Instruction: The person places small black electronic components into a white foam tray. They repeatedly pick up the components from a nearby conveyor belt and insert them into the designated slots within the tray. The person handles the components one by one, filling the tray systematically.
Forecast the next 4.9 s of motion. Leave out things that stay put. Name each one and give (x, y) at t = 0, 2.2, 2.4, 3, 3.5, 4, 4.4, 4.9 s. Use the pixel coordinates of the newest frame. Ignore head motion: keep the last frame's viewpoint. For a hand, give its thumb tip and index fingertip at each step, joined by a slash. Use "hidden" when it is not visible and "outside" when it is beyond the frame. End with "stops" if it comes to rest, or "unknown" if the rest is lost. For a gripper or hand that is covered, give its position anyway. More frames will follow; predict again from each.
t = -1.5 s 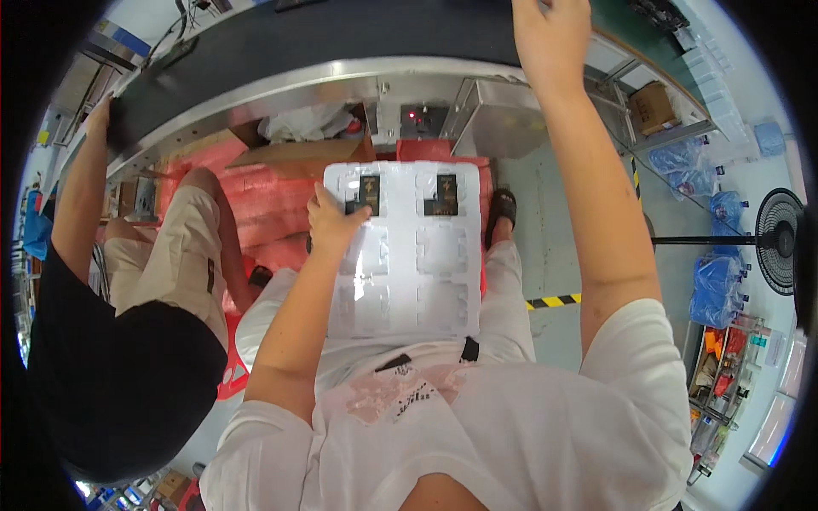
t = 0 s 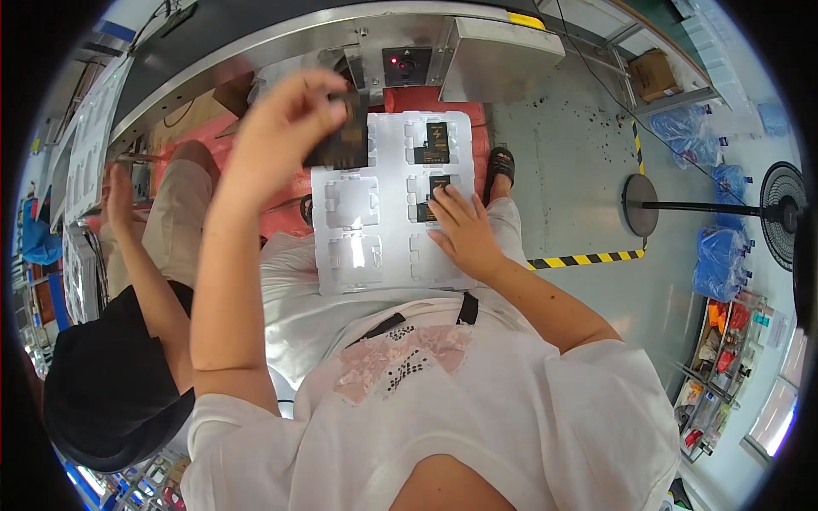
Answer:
black L-shaped battery: (343, 134) (352, 204) stops
black L-shaped battery: hidden (442, 249) (436, 254) (441, 250) (436, 286) stops
black L-shaped battery: hidden hidden (352, 222) (358, 260) (360, 253) stops
white six-slot tray: (92, 141) (92, 141) (92, 141) (92, 141) (92, 141) outside (676, 339) (576, 501)
left hand: (339, 111)/(340, 89) outside (348, 199)/(350, 174) (349, 260)/(328, 240) (355, 273)/(341, 261) (351, 255)/(342, 251) (354, 258)/(344, 255) (344, 217)/(335, 195)
right hand: (433, 233)/(436, 204) (450, 246)/(441, 228) (441, 250)/(437, 228) (447, 277)/(439, 249) (509, 140)/(507, 86) (589, 85)/(578, 40) (713, 225)/(728, 200) (675, 300)/(688, 280)

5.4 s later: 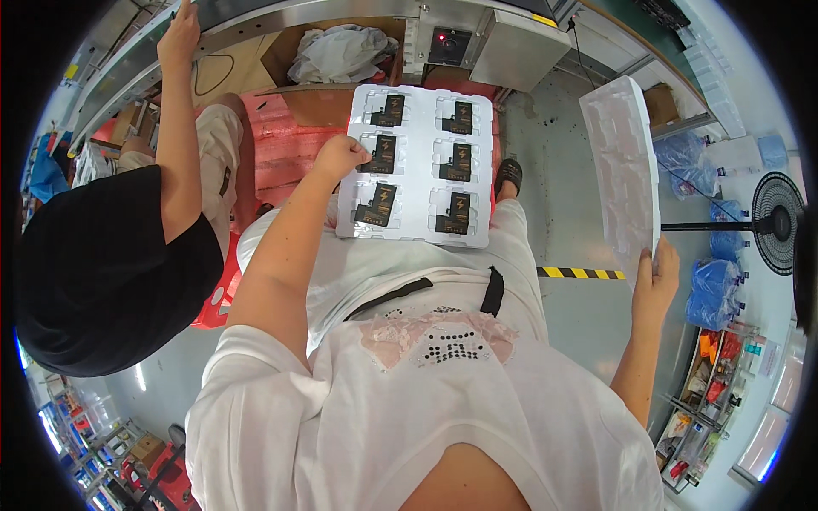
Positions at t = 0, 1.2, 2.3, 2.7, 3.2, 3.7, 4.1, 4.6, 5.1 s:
white six-slot tray: (622, 176) (583, 186) (575, 191) (570, 193) (481, 158) (458, 168) (410, 163) (412, 169) (411, 169)
left hand: (369, 159)/(361, 157) (391, 189)/(343, 157) (395, 190)/(367, 182) (382, 188)/(362, 191) (403, 165)/(403, 179) (391, 184)/(355, 166) (341, 196)/(331, 178) (342, 202)/(329, 193) (342, 202)/(331, 210)
right hand: (649, 253)/(656, 230) (616, 244)/(624, 225) (605, 248)/(613, 228) (601, 249)/(607, 230) (456, 219)/(469, 178) (512, 183)/(530, 173) (477, 180)/(486, 184) (477, 192)/(478, 193) (478, 188)/(479, 195)

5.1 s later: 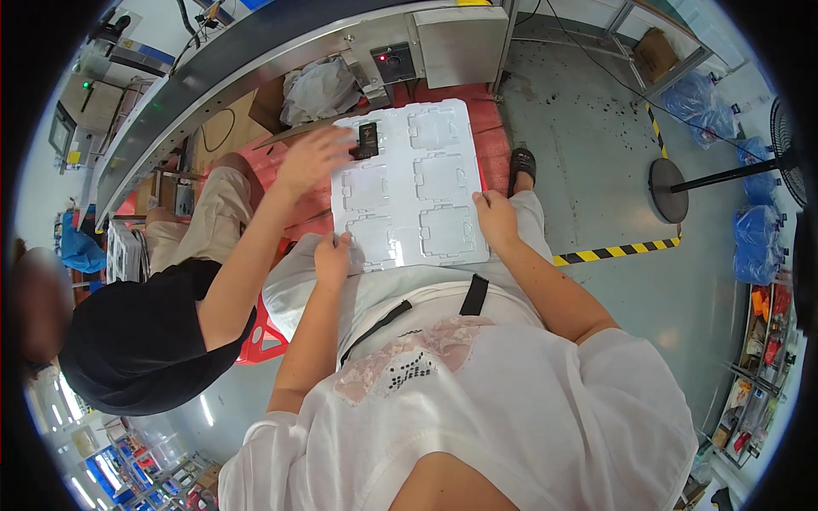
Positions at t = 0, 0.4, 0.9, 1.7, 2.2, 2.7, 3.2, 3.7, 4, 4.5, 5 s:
white six-slot tray: (408, 188) (407, 185) (407, 183) (397, 181) (406, 181) (408, 180) (411, 179) (429, 182) (409, 183) stops
black L-shaped battery: hidden hidden hidden hidden hidden hidden hidden (207, 40) (207, 40) outside (378, 85)
black L-shaped battery: hidden hidden hidden hidden hidden hidden hidden hidden (204, 51) (253, 18) (293, 66)
left hand: (348, 233)/(341, 242) (349, 242)/(346, 250) (349, 237)/(342, 253) (345, 244)/(340, 251) (308, 271)/(299, 279) (317, 297)/(308, 303) (353, 229)/(346, 221) (364, 218)/(360, 219) (355, 221)/(348, 214) (239, 14)/(237, 5) (280, 1)/outside
right hand: (476, 192)/(481, 198) (474, 202)/(481, 205) (472, 206)/(483, 208) (467, 215)/(477, 222) (503, 236)/(505, 234) (480, 205)/(485, 186) (470, 223)/(482, 196) (491, 227)/(507, 221) (465, 162)/(489, 153) outside (410, 88)/(399, 75)

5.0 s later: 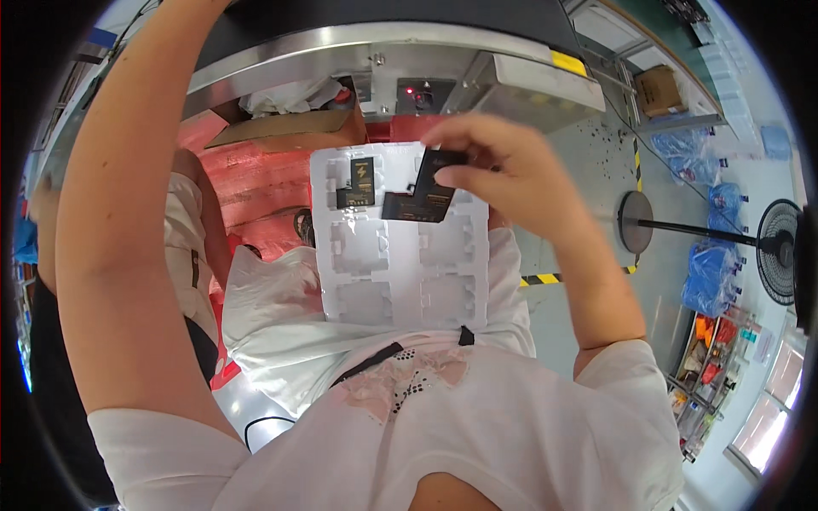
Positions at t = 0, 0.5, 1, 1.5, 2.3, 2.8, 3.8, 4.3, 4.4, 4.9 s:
black L-shaped battery: (428, 189) (443, 179) (447, 172) (445, 180) stops
black L-shaped battery: (270, 71) (344, 199) (366, 239) (367, 240) (362, 247) stops
black L-shaped battery: hidden hidden hidden hidden (454, 108) (441, 238) (448, 234) (449, 241) stops
black L-shaped battery: hidden hidden hidden hidden hidden hidden (365, 332) (366, 311) stops
left hand: outside (345, 165)/(345, 151) (368, 230)/(348, 198) (364, 243)/(313, 217) outside outside (366, 288)/(328, 258) (366, 315)/(303, 277) (367, 320)/(305, 282) (280, 216)/(282, 188)
right hand: (451, 167)/(438, 139) (444, 177)/(441, 149) (432, 220)/(436, 188) (370, 94)/(355, 60) (496, 105)/(487, 74) (448, 232)/(445, 212) (451, 250)/(450, 223) (574, 28)/(581, 8) outside outside

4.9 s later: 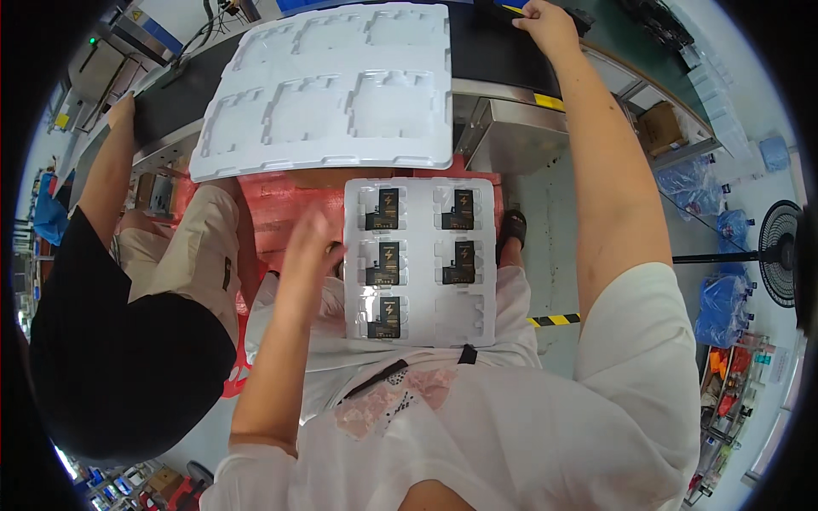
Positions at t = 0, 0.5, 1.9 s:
black L-shaped battery: (501, 10) (535, 241) hidden
white six-slot tray: (330, 89) (347, 156) (419, 253)
left hand: (323, 219)/(322, 205) (251, 181)/(265, 166) (347, 240)/(344, 239)
right hand: (519, 21)/(528, 17) (550, 208)/(546, 194) (476, 255)/(488, 253)

